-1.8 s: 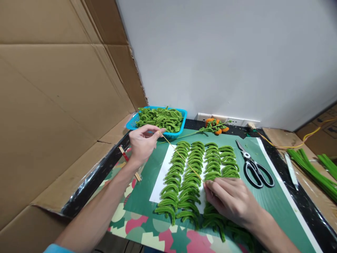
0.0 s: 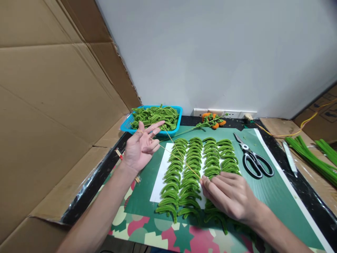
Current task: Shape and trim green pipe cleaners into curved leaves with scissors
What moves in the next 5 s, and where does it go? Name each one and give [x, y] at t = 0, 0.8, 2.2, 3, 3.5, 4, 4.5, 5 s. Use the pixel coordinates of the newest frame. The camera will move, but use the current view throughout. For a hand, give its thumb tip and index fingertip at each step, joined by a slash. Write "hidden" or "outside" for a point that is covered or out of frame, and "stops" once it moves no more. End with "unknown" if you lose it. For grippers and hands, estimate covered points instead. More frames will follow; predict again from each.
yellow rubber band: [176, 152] [176, 154] [181, 166] [193, 195] [191, 196] [194, 202] [191, 196] [192, 184]
left hand: [146, 120]/[165, 122] [149, 120]/[168, 123] [181, 192]/[199, 148] [201, 229]/[205, 193] [199, 227]/[199, 188] [195, 237]/[198, 195] [195, 233]/[193, 191] [188, 220]/[205, 179]
right hand: [204, 181]/[210, 194] [203, 183]/[208, 197] [203, 179]/[201, 183] [201, 185]/[193, 181] [205, 200]/[192, 189] [195, 203]/[195, 200] [197, 191]/[190, 190] [212, 191]/[200, 188]

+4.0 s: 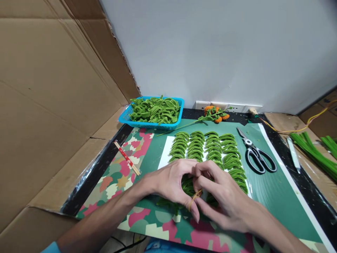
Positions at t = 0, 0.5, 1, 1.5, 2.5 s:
yellow rubber band: [195, 197] [193, 190] [194, 179] [187, 156] [189, 159]
left hand: [197, 232]/[199, 189] [197, 228]/[195, 186] [190, 216]/[207, 174] [169, 147]/[189, 139] [162, 123]/[179, 128]
right hand: [197, 198]/[197, 195] [199, 186]/[192, 185] [216, 187]/[203, 184] [211, 180]/[210, 189] [204, 180]/[202, 184]

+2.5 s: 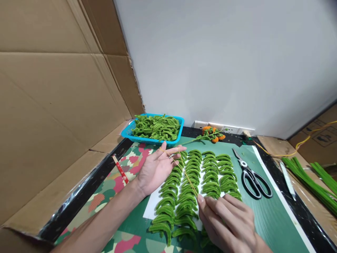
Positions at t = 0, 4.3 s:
left hand: [166, 141]/[181, 147] [168, 145]/[160, 153]
right hand: [203, 202]/[200, 206] [238, 175]/[237, 178]

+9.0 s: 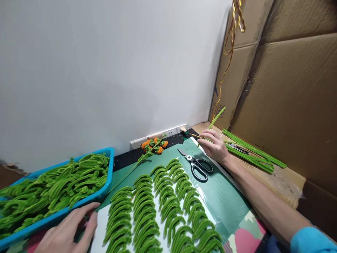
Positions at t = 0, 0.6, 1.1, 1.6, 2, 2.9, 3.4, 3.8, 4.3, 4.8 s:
long green pipe cleaner: [212, 124] [143, 182] [138, 238] [134, 194] [141, 186] [143, 177] [144, 183] [141, 179] [137, 166] [137, 166]
right hand: [202, 142]/[196, 142] [167, 245]/[169, 236] outside [182, 178]/[171, 174] [181, 167]/[181, 171] [182, 166]/[186, 174] [183, 165]/[181, 165] [181, 163]/[181, 167] [178, 173]/[173, 172] [178, 173]/[168, 168]

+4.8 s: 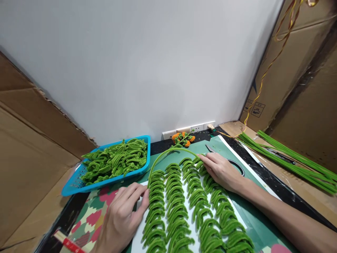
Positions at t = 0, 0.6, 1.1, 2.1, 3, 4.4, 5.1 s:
long green pipe cleaner: [171, 150] [172, 152] [170, 162] [171, 151] [182, 204] [199, 197] [199, 203]
left hand: [147, 193]/[150, 192] [148, 192]/[151, 192] [148, 193]/[151, 195] [142, 195]/[147, 189] [143, 202]/[142, 178] [170, 217]/[163, 232] [179, 234]/[185, 222]
right hand: [206, 163]/[196, 157] [202, 167]/[198, 160] [205, 172]/[195, 167] [204, 197]/[192, 186] [213, 192]/[215, 187] [202, 198]/[193, 193] [196, 225]/[175, 214]

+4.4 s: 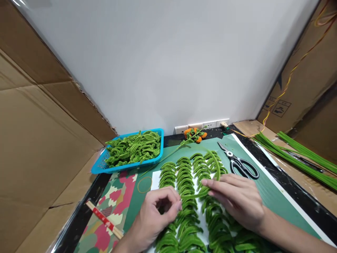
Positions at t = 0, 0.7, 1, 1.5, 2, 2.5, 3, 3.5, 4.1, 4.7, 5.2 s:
long green pipe cleaner: [209, 188] [209, 193] [203, 186] [203, 188] [214, 170] [204, 177] [191, 153] [207, 185] [217, 212] [203, 190] [174, 157]
left hand: [181, 202]/[174, 213] [189, 218]/[194, 209] [178, 203]/[183, 216] [180, 206]/[183, 190] [161, 193]/[170, 198] [173, 196]/[177, 196] [163, 185]/[164, 183] [176, 201]/[182, 197] [183, 203]/[188, 208] [185, 200]/[190, 202] [176, 188]/[174, 190]
right hand: [213, 189]/[205, 183] [206, 212]/[187, 199] [203, 199]/[185, 185] [207, 201]/[195, 180] [213, 185]/[200, 166] [209, 189]/[196, 169] [215, 171]/[217, 143] [208, 247]/[184, 204] [210, 204]/[194, 211] [212, 200]/[194, 188] [242, 225]/[238, 220]

